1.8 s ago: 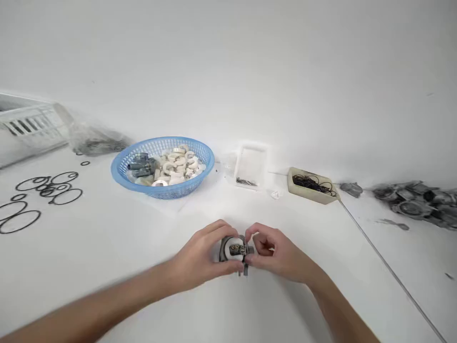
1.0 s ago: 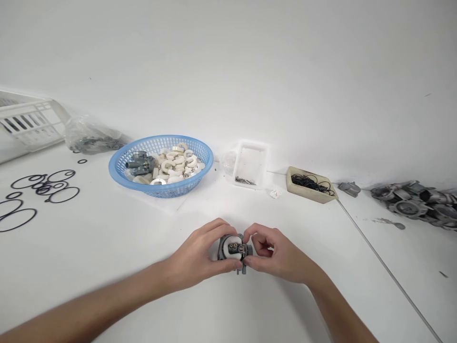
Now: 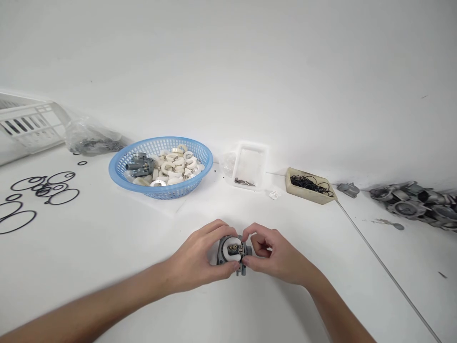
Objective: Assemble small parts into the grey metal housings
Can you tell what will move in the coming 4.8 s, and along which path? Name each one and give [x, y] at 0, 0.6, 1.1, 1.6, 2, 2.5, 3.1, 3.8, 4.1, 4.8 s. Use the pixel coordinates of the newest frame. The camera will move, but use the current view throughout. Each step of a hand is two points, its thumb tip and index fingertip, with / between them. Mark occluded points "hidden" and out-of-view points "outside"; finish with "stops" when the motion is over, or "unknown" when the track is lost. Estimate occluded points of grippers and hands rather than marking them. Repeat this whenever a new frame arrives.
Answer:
left hand: [233, 263]/[240, 245] [232, 267]/[242, 241] [233, 268]/[242, 242] [233, 267]/[241, 242] [232, 269]/[242, 242] [233, 269]/[242, 241] [232, 269]/[242, 235] [230, 269]/[243, 242] stops
right hand: [246, 261]/[244, 250] [246, 259]/[245, 249] [251, 260]/[247, 251] [250, 259]/[246, 250] [250, 260]/[246, 250] [250, 260]/[246, 250] [250, 239]/[249, 245] [246, 238]/[248, 248] [249, 231]/[251, 240] [249, 234]/[251, 244]

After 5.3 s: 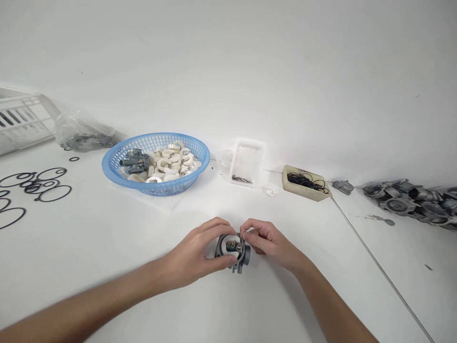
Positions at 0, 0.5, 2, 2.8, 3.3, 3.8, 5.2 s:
right hand: [242, 233]/[243, 242] [244, 232]/[243, 241] [244, 255]/[241, 242] [247, 254]/[242, 244] [246, 239]/[246, 247] [242, 238]/[244, 247] [247, 231]/[249, 239]

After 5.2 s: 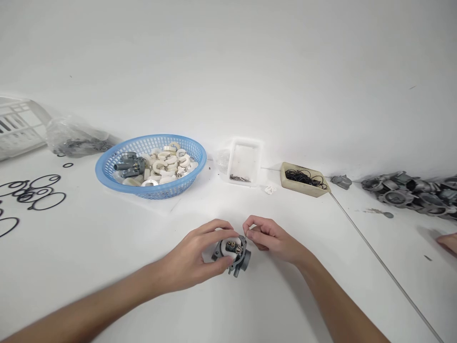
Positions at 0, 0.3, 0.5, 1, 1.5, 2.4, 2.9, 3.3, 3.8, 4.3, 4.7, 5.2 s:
left hand: [230, 256]/[242, 241] [230, 256]/[242, 240] [231, 257]/[241, 240] [230, 256]/[242, 235] [230, 256]/[242, 234] [231, 253]/[240, 234] [232, 252]/[238, 232] [232, 252]/[238, 232] [230, 251]/[236, 233] [231, 252]/[236, 233] [232, 252]/[236, 233] [232, 254]/[241, 236]
right hand: [246, 231]/[248, 239] [246, 232]/[248, 239] [246, 232]/[248, 240] [246, 234]/[248, 241] [245, 234]/[248, 242] [243, 238]/[246, 246] [244, 235]/[245, 241] [247, 245]/[244, 246] [244, 263]/[240, 242] [242, 250]/[243, 239] [245, 231]/[244, 242] [244, 227]/[247, 239]

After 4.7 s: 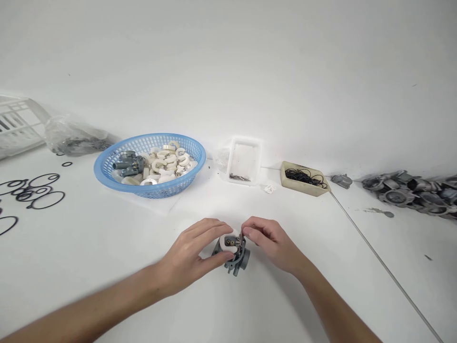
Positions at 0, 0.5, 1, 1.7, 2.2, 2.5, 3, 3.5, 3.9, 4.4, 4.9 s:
grey metal carburetor housing: [232, 253] [232, 253] [232, 254] [238, 272] [234, 264] [235, 261] [236, 258] [232, 259] [229, 256] [232, 255] [233, 255]
white plastic float: [226, 242] [227, 245] [227, 249] [230, 262] [228, 258] [229, 256] [229, 256] [226, 255] [225, 253] [226, 250] [227, 249]
left hand: [231, 252]/[235, 233] [231, 253]/[240, 236] [230, 255]/[240, 242] [236, 259]/[242, 245] [235, 258]/[239, 245] [235, 259]/[238, 244] [235, 258]/[237, 242] [235, 260]/[236, 242] [236, 260]/[238, 243] [237, 260]/[239, 239] [237, 262]/[242, 240]
right hand: [244, 230]/[244, 241] [244, 226]/[247, 239] [244, 231]/[246, 244] [244, 231]/[246, 241] [240, 232]/[243, 238] [242, 233]/[243, 242] [246, 255]/[242, 246] [248, 254]/[242, 247] [249, 252]/[239, 246] [250, 262]/[237, 244] [247, 254]/[240, 248]

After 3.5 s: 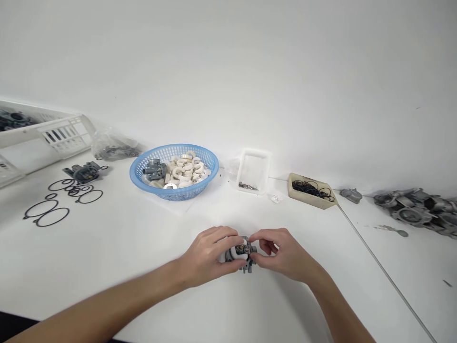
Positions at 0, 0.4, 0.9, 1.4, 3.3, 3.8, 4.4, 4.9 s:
grey metal carburetor housing: [242, 254] [241, 252] [242, 252] [242, 251] hidden hidden [436, 292] [436, 292]
white plastic float: [237, 252] [236, 250] [236, 248] [237, 247] hidden hidden hidden [454, 290]
grey metal carburetor housing: [84, 172] [84, 172] [84, 172] [84, 172] [68, 174] [65, 172] [182, 193] [240, 275]
left hand: [243, 259]/[245, 243] [244, 259]/[246, 244] [245, 260]/[248, 241] [245, 261]/[250, 242] [86, 167]/[73, 172] [87, 163]/[70, 171] [184, 182]/[189, 183] [248, 252]/[244, 283]

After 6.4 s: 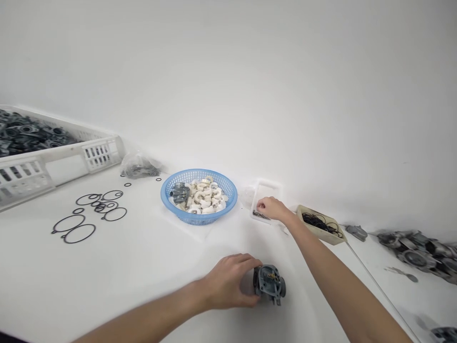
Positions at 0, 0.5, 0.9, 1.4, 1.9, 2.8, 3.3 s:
grey metal carburetor housing: [269, 284] [268, 285] [267, 285] [266, 285] [275, 288] [284, 283] [280, 284]
white plastic float: hidden hidden [221, 195] [234, 216] [278, 272] [270, 279] [272, 277]
left hand: [258, 305]/[265, 269] [258, 307]/[264, 270] [258, 309]/[263, 271] [264, 307]/[264, 264] [264, 272]/[272, 263] [267, 284]/[274, 284] [277, 289]/[278, 267]
right hand: [255, 206]/[260, 208] [217, 199]/[217, 195] [219, 198]/[221, 194] [238, 216]/[234, 219] [288, 274]/[278, 276] [274, 287]/[274, 270] [275, 289]/[277, 276]

